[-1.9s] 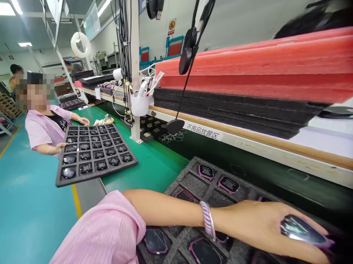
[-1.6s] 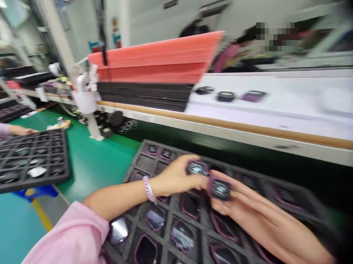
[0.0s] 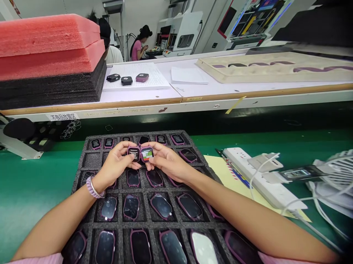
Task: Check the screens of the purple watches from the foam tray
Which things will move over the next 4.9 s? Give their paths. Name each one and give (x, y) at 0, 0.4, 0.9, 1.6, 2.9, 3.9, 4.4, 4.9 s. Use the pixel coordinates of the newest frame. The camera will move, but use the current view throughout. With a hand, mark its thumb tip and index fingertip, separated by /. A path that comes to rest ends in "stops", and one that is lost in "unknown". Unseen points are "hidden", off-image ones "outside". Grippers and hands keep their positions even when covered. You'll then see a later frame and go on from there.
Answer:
purple smartwatch: (133, 154) (134, 152) (125, 150) (128, 154) (128, 154) (128, 148) (132, 151) (133, 152)
left hand: (140, 154)/(136, 147) (137, 159)/(135, 145) (135, 155)/(130, 142) (135, 160)/(133, 147) (132, 160)/(133, 147) (133, 152)/(128, 138) (134, 155)/(133, 143) (136, 154)/(133, 144)

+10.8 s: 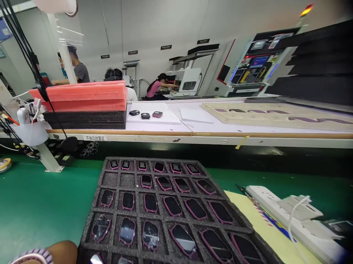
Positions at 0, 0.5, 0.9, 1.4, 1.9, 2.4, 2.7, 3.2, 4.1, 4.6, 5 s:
purple smartwatch: hidden hidden (111, 169) (143, 166) (150, 168) (156, 129) (153, 107) (154, 110) (155, 111) (156, 113) (159, 116)
purple smartwatch: hidden hidden hidden (163, 167) (164, 170) (172, 129) (186, 109) (183, 110) (185, 111) (181, 115) (183, 117)

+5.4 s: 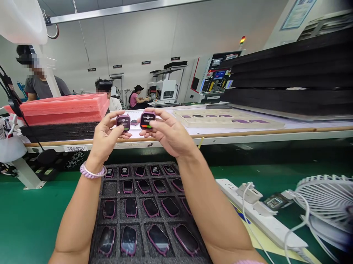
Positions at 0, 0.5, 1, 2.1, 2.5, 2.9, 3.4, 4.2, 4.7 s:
purple smartwatch: (124, 123) hidden hidden (128, 139) (128, 142) (128, 139) (130, 139) (126, 139) (125, 141)
purple smartwatch: (148, 121) (162, 119) (187, 115) (145, 138) (145, 141) (143, 138) (144, 138) (140, 139) (143, 142)

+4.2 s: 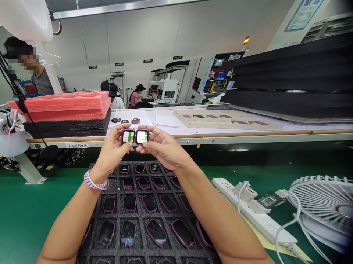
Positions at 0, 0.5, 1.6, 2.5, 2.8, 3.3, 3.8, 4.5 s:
left hand: (138, 142)/(131, 126) (137, 137)/(132, 132) (133, 140)/(132, 128) (137, 144)/(131, 129) (135, 144)/(132, 128) (138, 145)/(132, 128) (134, 135)/(130, 131) (137, 146)/(132, 128)
right hand: (140, 145)/(138, 128) (142, 136)/(139, 131) (143, 136)/(142, 133) (141, 145)/(138, 131) (141, 143)/(138, 131) (141, 142)/(139, 132) (140, 146)/(140, 132) (142, 147)/(141, 132)

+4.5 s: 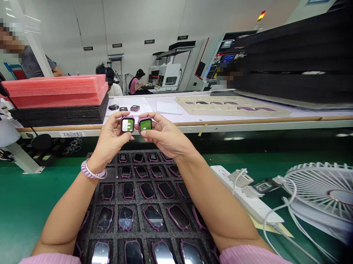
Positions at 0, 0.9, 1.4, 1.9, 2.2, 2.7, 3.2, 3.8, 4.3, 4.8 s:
purple smartwatch: (127, 125) (126, 125) (127, 125) (126, 124) (127, 122) (127, 124) (127, 126) (117, 126) (92, 152) (91, 173)
purple smartwatch: (146, 125) (143, 126) (143, 126) (145, 126) (148, 123) (148, 123) (148, 124) (135, 131) (124, 145) (109, 170)
left hand: (136, 134)/(130, 114) (128, 131)/(128, 114) (128, 126)/(128, 114) (131, 128)/(128, 112) (131, 131)/(128, 109) (127, 124)/(127, 113) (128, 122)/(128, 118) (114, 123)/(120, 115) (99, 159)/(98, 145) (91, 179)/(93, 168)
right hand: (140, 135)/(140, 118) (142, 135)/(138, 117) (143, 135)/(138, 118) (144, 134)/(139, 117) (148, 131)/(143, 114) (147, 132)/(143, 115) (147, 131)/(143, 115) (128, 127)/(131, 123) (125, 145)/(119, 138) (106, 178)/(105, 168)

